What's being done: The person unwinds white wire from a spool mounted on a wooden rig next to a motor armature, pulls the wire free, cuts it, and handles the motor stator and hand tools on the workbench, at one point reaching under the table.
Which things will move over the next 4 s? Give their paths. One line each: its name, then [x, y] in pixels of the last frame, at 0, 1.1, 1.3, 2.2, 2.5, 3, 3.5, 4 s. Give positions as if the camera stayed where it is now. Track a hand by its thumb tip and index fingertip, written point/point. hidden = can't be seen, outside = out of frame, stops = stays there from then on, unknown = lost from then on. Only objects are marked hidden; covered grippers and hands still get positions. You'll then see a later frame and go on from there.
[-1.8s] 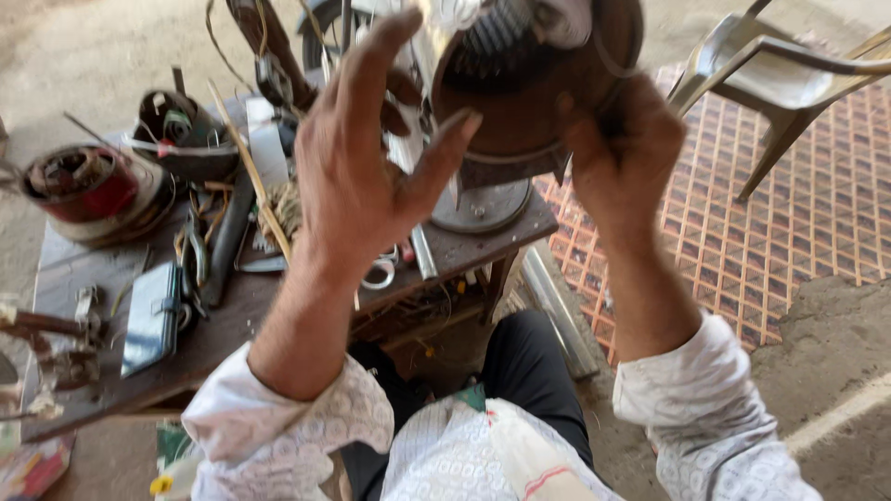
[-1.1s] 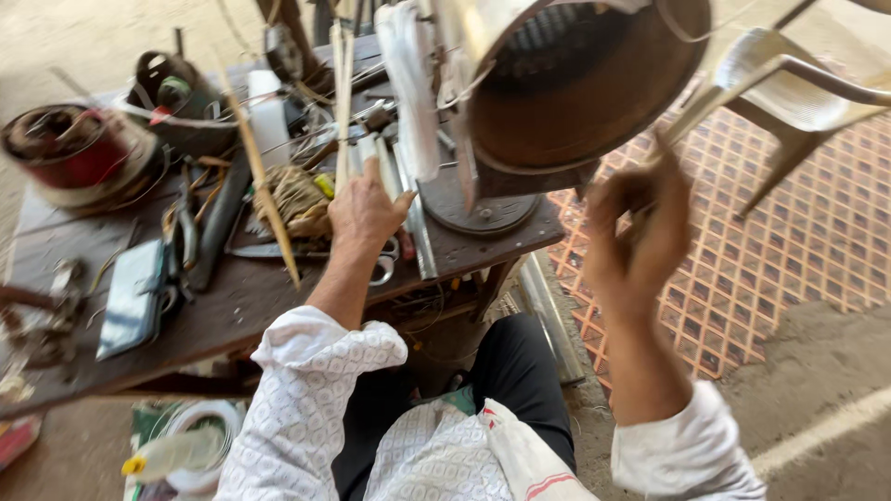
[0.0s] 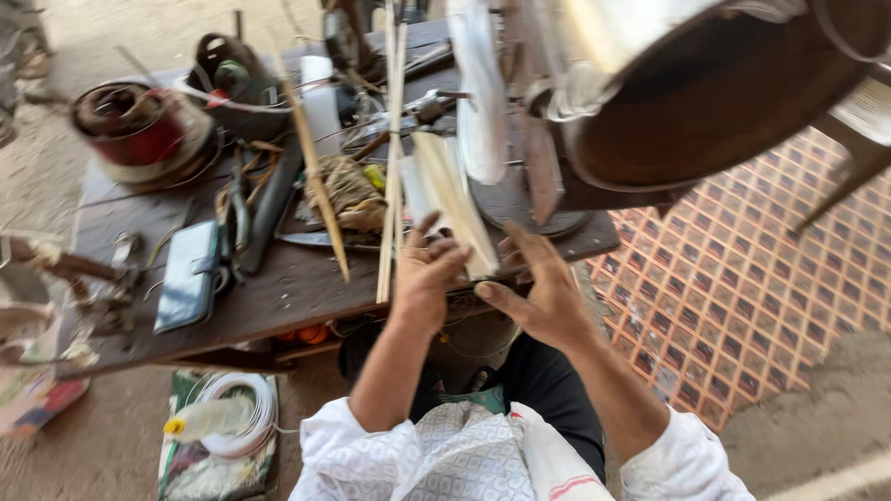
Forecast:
folded cream insulation paper strip: [450, 202] [535, 283] [690, 245] [716, 240] [733, 238] [741, 217] [749, 221] [764, 226]
left hand: [465, 249]/[440, 213] [496, 277]/[503, 248] [573, 290]/[575, 244] [638, 258]/[660, 119] [668, 261]/[686, 116] [668, 250]/[684, 109] [651, 253]/[669, 136] [652, 257]/[672, 152]
right hand: [478, 289]/[510, 225] [589, 324]/[596, 316] [747, 326]/[751, 307] [720, 271]/[731, 245] [701, 289]/[728, 254] [694, 262]/[731, 223] [697, 281]/[725, 246] [704, 280]/[733, 247]

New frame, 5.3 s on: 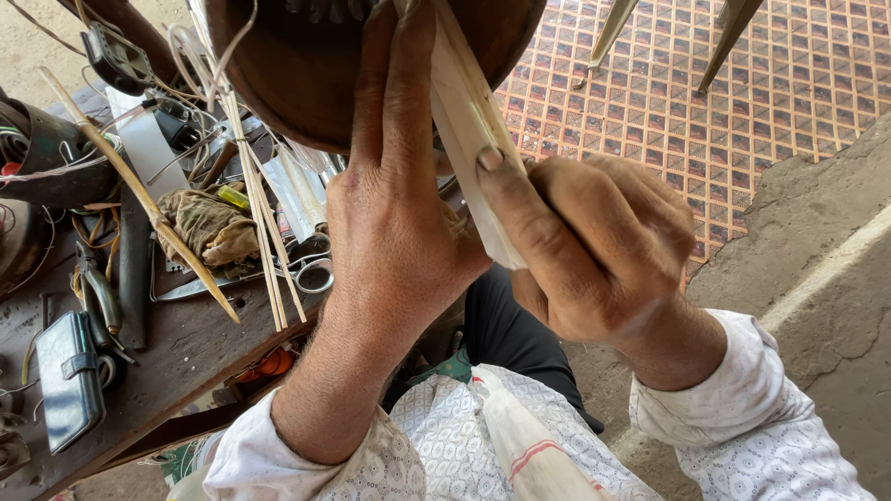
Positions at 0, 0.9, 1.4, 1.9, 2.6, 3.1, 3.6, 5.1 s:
cylindrical metal motor stator: [355, 58] [355, 58] [355, 58] [355, 58] [355, 58] [355, 58] [355, 58] [422, 53]
folded cream insulation paper strip: [469, 132] [454, 76] hidden hidden hidden hidden hidden hidden
stack of translucent insulation sheets: [297, 192] [297, 192] [297, 192] [297, 192] [297, 192] [301, 174] [243, 189] [299, 199]
left hand: [493, 166]/[405, 51] [473, 174]/[391, 39] [516, 235]/[440, 136] [501, 285]/[452, 212] [282, 260]/[259, 242] [327, 199]/[287, 167] [267, 227]/[216, 204] [325, 215]/[287, 187]
right hand: [493, 209]/[489, 157] [513, 107]/[478, 48] [503, 48]/[493, 34] [535, 67]/[531, 67] [452, 231]/[459, 231] [391, 361]/[394, 343] [395, 318]/[397, 286] [491, 6]/[482, 4]

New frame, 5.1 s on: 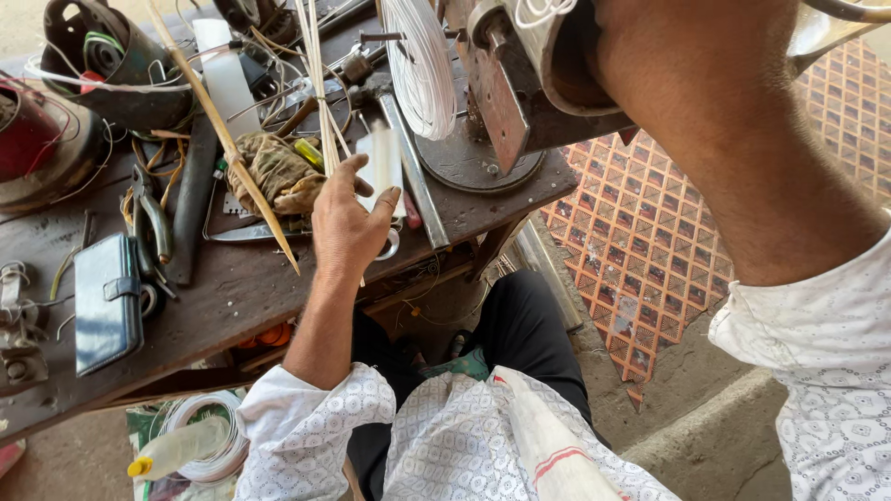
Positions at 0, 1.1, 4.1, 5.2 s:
cylindrical metal motor stator: [571, 49] outside hidden hidden
stack of translucent insulation sheets: [381, 167] [374, 187] stops
right hand: [636, 21]/[631, 17] [616, 4]/outside [406, 110]/[406, 102] unknown

